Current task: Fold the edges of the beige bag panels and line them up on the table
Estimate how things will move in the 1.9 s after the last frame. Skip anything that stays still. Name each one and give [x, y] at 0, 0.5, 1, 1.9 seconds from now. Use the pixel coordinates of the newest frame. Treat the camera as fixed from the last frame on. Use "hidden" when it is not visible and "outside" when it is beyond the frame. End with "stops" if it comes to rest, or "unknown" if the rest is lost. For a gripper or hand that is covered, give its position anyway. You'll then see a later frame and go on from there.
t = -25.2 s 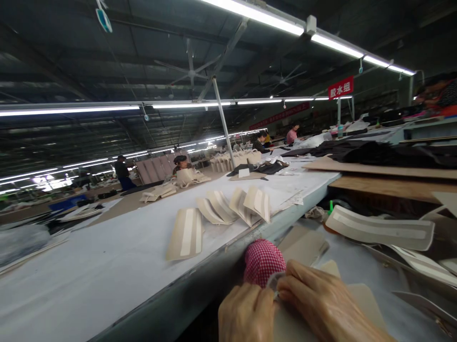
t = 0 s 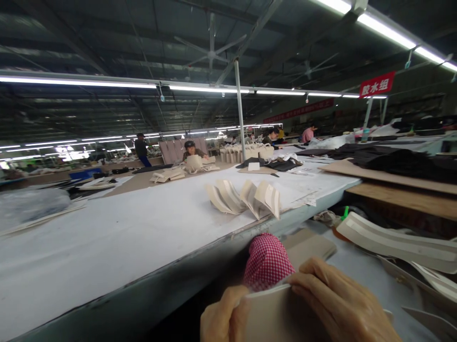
beige bag panel: [280, 317] [294, 319] [283, 276] [301, 289]

